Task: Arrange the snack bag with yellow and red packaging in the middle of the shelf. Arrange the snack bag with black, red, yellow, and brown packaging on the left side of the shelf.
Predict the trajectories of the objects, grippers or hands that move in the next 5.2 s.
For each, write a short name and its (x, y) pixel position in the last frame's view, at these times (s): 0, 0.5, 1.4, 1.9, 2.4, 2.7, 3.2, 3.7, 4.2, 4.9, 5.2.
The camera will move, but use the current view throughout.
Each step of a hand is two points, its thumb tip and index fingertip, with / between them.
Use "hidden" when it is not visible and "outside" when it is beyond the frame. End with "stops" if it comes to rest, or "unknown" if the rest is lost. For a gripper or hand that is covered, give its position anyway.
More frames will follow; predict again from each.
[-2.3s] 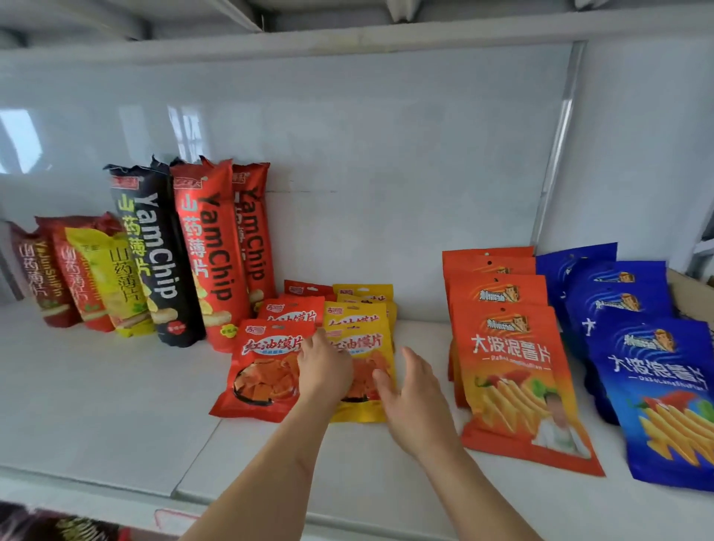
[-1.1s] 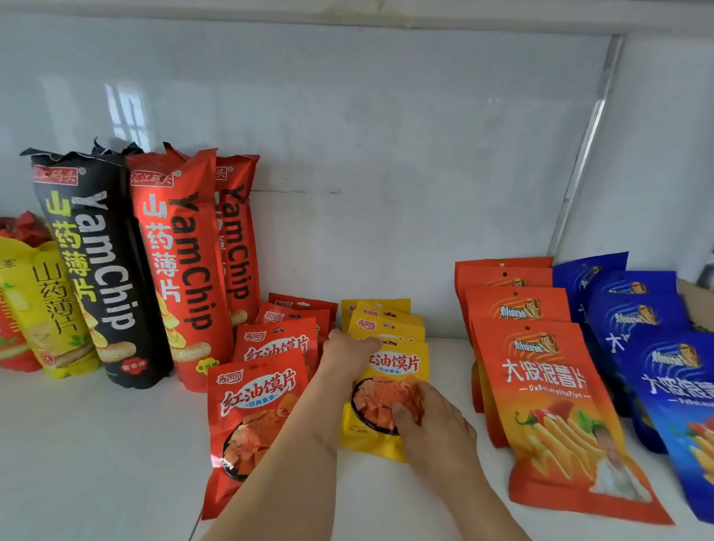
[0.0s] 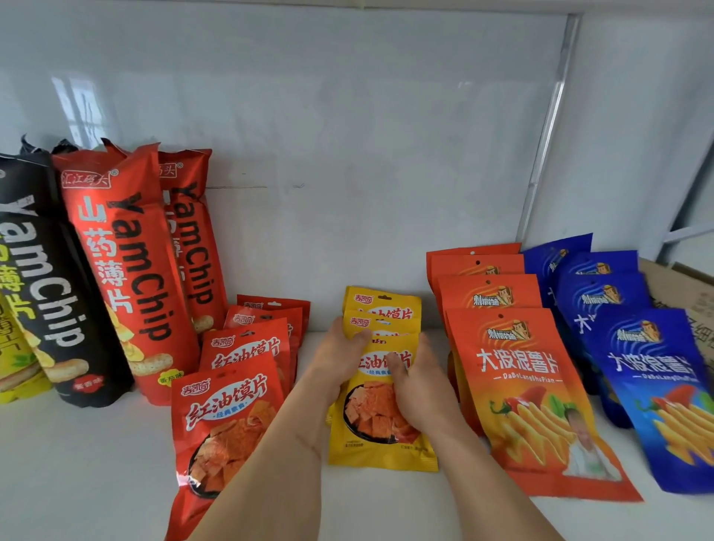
stack of flat yellow snack bags: (382, 382) (391, 371) (403, 376) stops
stack of flat red snack bags: (234, 409) (234, 409) (248, 407) (254, 403) (263, 396) (265, 397) (278, 391) (295, 387) (293, 387) (280, 395) (280, 395)
left hand: (369, 324)/(362, 320) (374, 324)/(354, 315) (215, 401)/(169, 383) (240, 386)/(211, 363) (258, 377)/(230, 358) (268, 357)/(232, 345) (277, 338)/(259, 343) (293, 338)/(270, 342) (288, 341)/(267, 344) (169, 417)/(154, 401) (40, 394)/(37, 377)
right hand: (389, 349)/(402, 336) (397, 380)/(424, 359) (277, 428)/(301, 389) (263, 416)/(299, 388) (271, 408)/(310, 386) (267, 411)/(308, 384) (276, 403)/(317, 378) (299, 398)/(333, 376) (298, 401)/(327, 387) (242, 429)/(268, 403) (132, 400)/(178, 366)

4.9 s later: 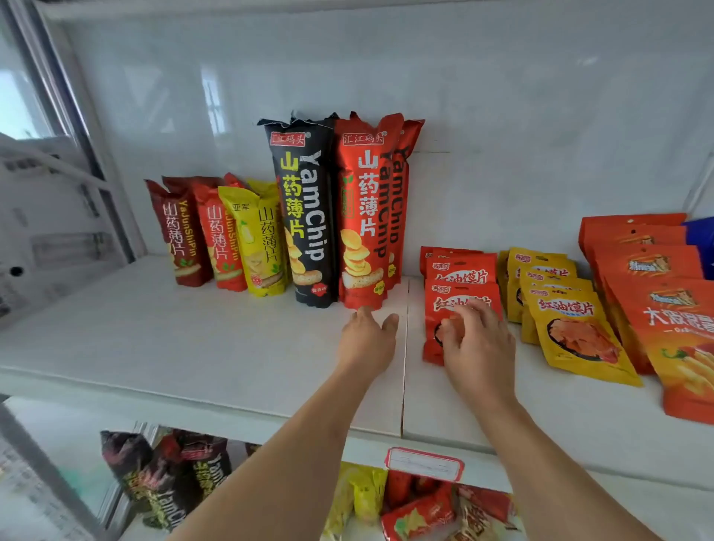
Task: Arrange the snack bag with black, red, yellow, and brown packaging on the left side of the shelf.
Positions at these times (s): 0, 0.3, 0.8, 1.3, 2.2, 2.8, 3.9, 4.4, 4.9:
tall red YamChip bag: (365, 214) (365, 214) (368, 213) (372, 216) (377, 220) (361, 218) (381, 217) (378, 209) (378, 209)
left hand: (390, 311)/(368, 303) (318, 281)/(307, 273) (304, 253)/(280, 242) (317, 276)/(297, 253) (319, 281)/(300, 259) (297, 162)/(261, 152) (310, 182)/(295, 179) (236, 250)/(217, 236) (230, 274)/(213, 252)
right hand: (448, 323)/(459, 311) (379, 290)/(397, 276) (333, 270)/(374, 250) (343, 286)/(373, 262) (342, 283)/(377, 262) (347, 158)/(402, 135) (357, 192)/(417, 174) (255, 239)/(271, 222) (231, 230)/(283, 212)

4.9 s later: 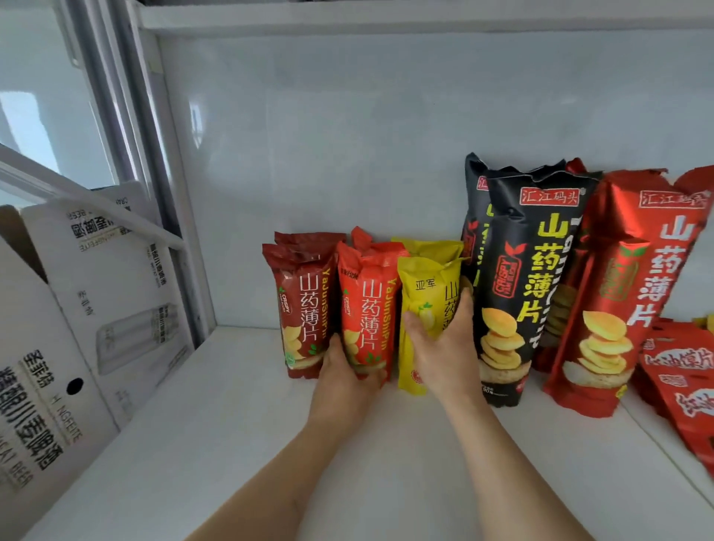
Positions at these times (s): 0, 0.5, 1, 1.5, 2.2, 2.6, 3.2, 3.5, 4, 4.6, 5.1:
small yellow yam chip bag: (426, 318) (426, 321) (419, 324) (372, 328) (372, 328) (372, 328) (372, 328) (372, 328) (372, 328) (408, 322) (424, 322)
left hand: (392, 368)/(342, 331) (390, 374)/(349, 334) (385, 371)/(345, 339) (320, 343)/(263, 313) (327, 350)/(286, 322) (325, 336)/(262, 306) (386, 343)/(323, 304) (378, 345)/(329, 307) (381, 343)/(327, 306) (330, 334)/(282, 317) (380, 365)/(332, 328)
right hand: (404, 311)/(466, 283) (407, 320)/(472, 289) (397, 317)/(472, 289) (322, 238)/(337, 212) (298, 252)/(307, 241) (320, 223)/(330, 208) (362, 262)/(364, 233) (370, 261)/(356, 234) (355, 239)/(351, 213) (389, 340)/(460, 307) (398, 372)/(450, 346)

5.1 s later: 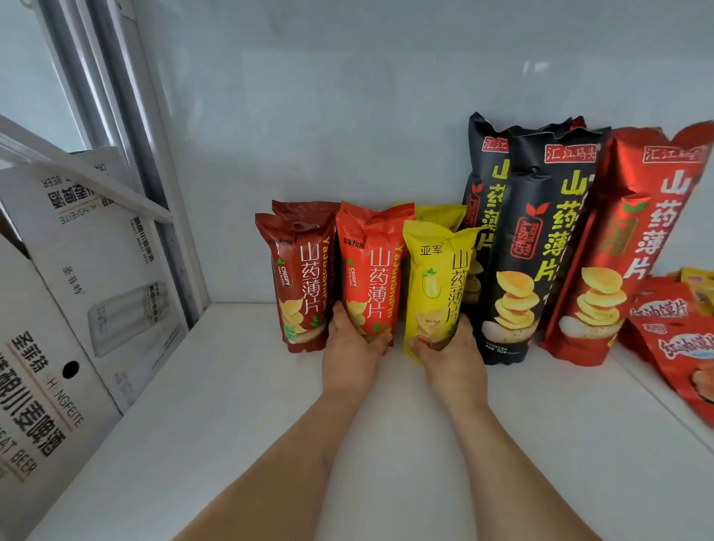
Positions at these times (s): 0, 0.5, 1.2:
left hand: (390, 332)/(338, 299) (389, 334)/(346, 307) (303, 294)/(257, 287)
right hand: (408, 337)/(456, 310) (409, 339)/(463, 314) (369, 341)/(409, 316)

